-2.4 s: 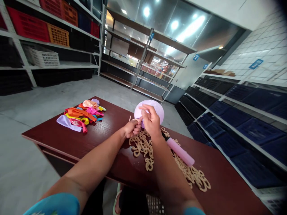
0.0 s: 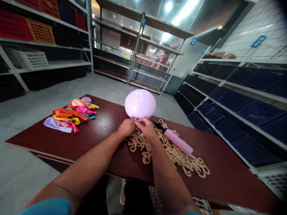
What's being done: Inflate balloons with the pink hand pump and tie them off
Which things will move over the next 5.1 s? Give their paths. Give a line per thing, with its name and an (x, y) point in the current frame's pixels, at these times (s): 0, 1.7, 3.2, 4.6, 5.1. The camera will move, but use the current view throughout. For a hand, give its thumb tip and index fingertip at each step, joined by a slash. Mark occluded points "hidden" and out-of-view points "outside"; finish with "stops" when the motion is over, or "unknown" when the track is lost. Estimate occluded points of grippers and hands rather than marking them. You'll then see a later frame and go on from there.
peach balloon: (79, 103) (79, 103) (79, 103) hidden (110, 106)
beige plastic hook clip: (136, 121) (138, 120) (141, 117) hidden hidden
right hand: (137, 122)/(137, 122) (139, 120)/(139, 121) (145, 118)/(144, 118) (140, 121)/(140, 117) (135, 123)/(136, 118)

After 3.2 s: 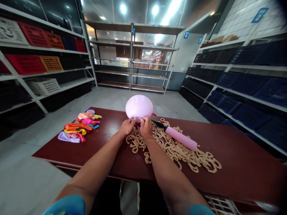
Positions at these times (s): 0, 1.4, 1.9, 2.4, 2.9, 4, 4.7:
peach balloon: (84, 116) hidden (108, 115) (131, 123) (130, 119) (114, 123) (114, 123)
pink hand pump: (178, 136) (178, 136) (178, 136) (178, 136) (178, 136) (156, 136) (142, 135)
right hand: (143, 120)/(142, 120) (139, 123)/(138, 120) (133, 126)/(133, 121) (133, 126)/(133, 122) (133, 127)/(133, 117) (163, 145)/(162, 135) (148, 143)/(148, 134)

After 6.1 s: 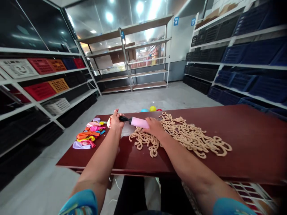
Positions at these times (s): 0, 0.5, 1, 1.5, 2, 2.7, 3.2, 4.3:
peach balloon: (109, 122) (112, 119) (107, 109) (95, 94) (100, 91) (110, 104) (78, 87) (64, 78)
pink hand pump: (137, 122) (139, 121) (145, 117) (146, 117) (145, 115) (145, 118) (143, 117) (143, 116)
left hand: (115, 109)/(117, 110) (117, 107)/(120, 107) (110, 98)/(115, 105) (109, 89)/(113, 98) (115, 88)/(118, 99) (122, 100)/(125, 108) (102, 86)/(103, 95) (97, 81)/(99, 93)
right hand: (144, 130)/(146, 121) (147, 127)/(148, 121) (150, 123)/(152, 118) (150, 124)/(153, 119) (149, 124)/(153, 118) (150, 126)/(151, 120) stops

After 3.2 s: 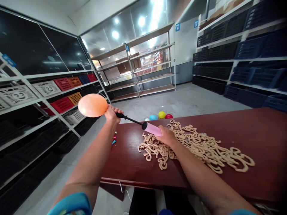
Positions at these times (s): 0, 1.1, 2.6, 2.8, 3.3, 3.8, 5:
peach balloon: (93, 106) (82, 101) (114, 115) (107, 112) (88, 109) (106, 114) (83, 104)
left hand: (111, 103)/(112, 110) (107, 99)/(109, 109) (131, 112)/(134, 120) (125, 110)/(128, 119) (114, 105)/(117, 115) (126, 111)/(129, 120) (114, 101)/(116, 112)

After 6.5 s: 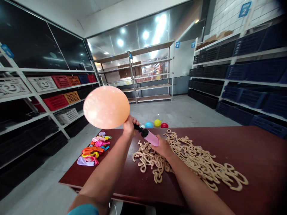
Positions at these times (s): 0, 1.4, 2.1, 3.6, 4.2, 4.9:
peach balloon: (107, 107) (101, 106) (115, 110) (80, 99) (109, 116) (94, 120)
left hand: (130, 112)/(131, 121) (125, 109)/(126, 119) (135, 113)/(135, 122) (111, 104)/(112, 113) (130, 118)/(132, 125) (122, 119)/(124, 126)

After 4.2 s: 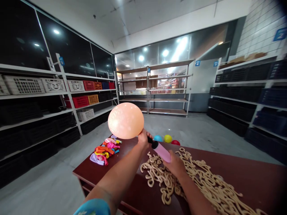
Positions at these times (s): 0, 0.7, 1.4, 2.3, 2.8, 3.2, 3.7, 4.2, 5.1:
peach balloon: (126, 121) (114, 122) (117, 132) (171, 142) (200, 151) (180, 138) (145, 126) (145, 126) (151, 130)
pink hand pump: (160, 150) (160, 151) (182, 163) (200, 180) stops
left hand: (145, 127)/(145, 134) (138, 126)/(138, 133) (140, 137)/(142, 141) (172, 168)/(169, 172) (169, 160)/(169, 167) (162, 154)/(160, 157) (142, 143)/(143, 144) (144, 142)/(146, 144) (152, 149)/(154, 151)
right hand: (164, 159)/(167, 155) (165, 159)/(168, 154) (169, 159)/(166, 152) (164, 159)/(168, 167) (172, 161)/(169, 161) (162, 158)/(158, 154) (149, 165)/(146, 161) (153, 152)/(154, 153) (157, 146)/(157, 145)

